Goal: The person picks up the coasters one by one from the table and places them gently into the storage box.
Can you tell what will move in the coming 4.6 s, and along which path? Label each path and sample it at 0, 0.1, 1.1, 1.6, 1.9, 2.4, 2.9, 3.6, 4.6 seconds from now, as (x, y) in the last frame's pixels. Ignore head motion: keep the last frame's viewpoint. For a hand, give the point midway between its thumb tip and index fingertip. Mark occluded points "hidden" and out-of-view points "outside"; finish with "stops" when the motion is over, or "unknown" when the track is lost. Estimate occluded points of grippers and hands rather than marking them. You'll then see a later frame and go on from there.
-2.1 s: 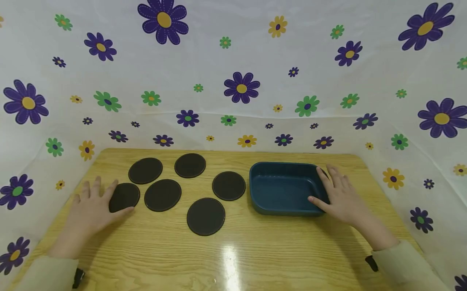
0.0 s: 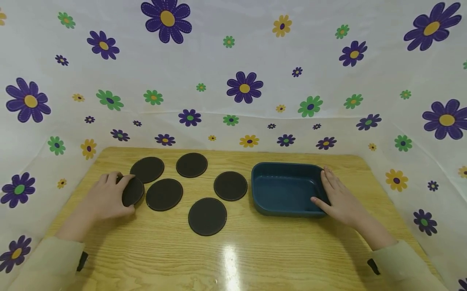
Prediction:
black round coaster: (131, 191) (136, 189) (181, 178) (203, 178) (219, 177) (250, 179) (274, 184) (277, 193) (275, 195)
left hand: (140, 190) (145, 188) (189, 176) (211, 178) (227, 178) (257, 180) (280, 186) (286, 188) (259, 182)

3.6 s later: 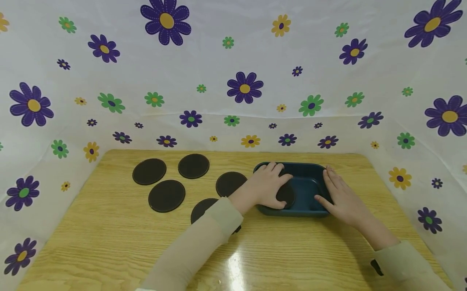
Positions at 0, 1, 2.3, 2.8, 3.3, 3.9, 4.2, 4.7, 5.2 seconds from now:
black round coaster: (232, 185) hidden (233, 187) (231, 187) (230, 186) (237, 174) (243, 169) (260, 174) (275, 183)
left hand: (288, 188) (261, 182) (244, 187) (243, 188) (242, 187) (248, 176) (252, 172) (269, 178) (284, 186)

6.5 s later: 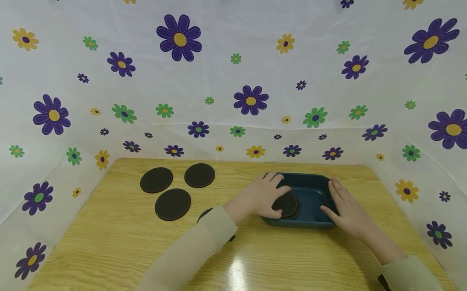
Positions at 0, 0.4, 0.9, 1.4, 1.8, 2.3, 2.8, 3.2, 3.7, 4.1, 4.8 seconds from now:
black round coaster: (215, 226) (215, 226) (215, 226) (215, 226) (215, 226) (217, 226) (216, 226) (218, 224) (224, 219) (235, 211) (252, 201)
left hand: (286, 198) (277, 199) (259, 203) (241, 211) (234, 220) (234, 225) (231, 227) (233, 225) (238, 221) (247, 213) (264, 205)

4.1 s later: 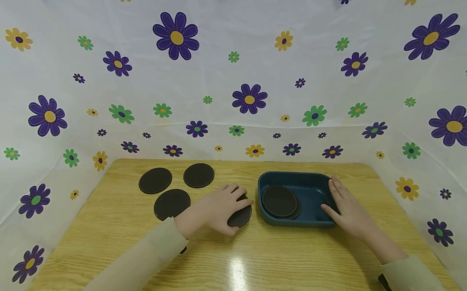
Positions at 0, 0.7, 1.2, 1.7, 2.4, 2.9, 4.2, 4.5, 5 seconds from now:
black round coaster: (234, 211) (252, 201) (278, 201) (287, 200) (285, 201) stops
left hand: (247, 213) (264, 204) (287, 203) (299, 201) (298, 199) (286, 192) (227, 174) (218, 172) (217, 173)

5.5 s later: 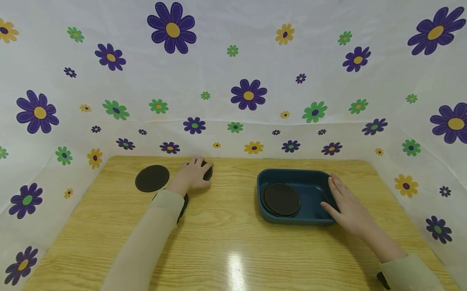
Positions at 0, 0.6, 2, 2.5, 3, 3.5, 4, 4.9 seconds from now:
black round coaster: (197, 172) (197, 173) (218, 172) (236, 175) (253, 181) (269, 187) (282, 193) (282, 197)
left hand: (214, 172) (213, 172) (230, 174) (248, 178) (265, 185) (280, 192) (293, 198) (292, 196)

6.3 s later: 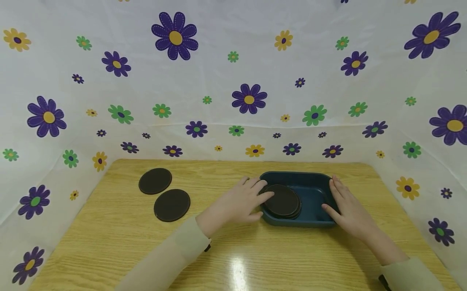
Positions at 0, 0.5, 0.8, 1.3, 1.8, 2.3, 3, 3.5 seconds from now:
left hand: (269, 201) (252, 207) (239, 208) (216, 205) (196, 203) (190, 202) stops

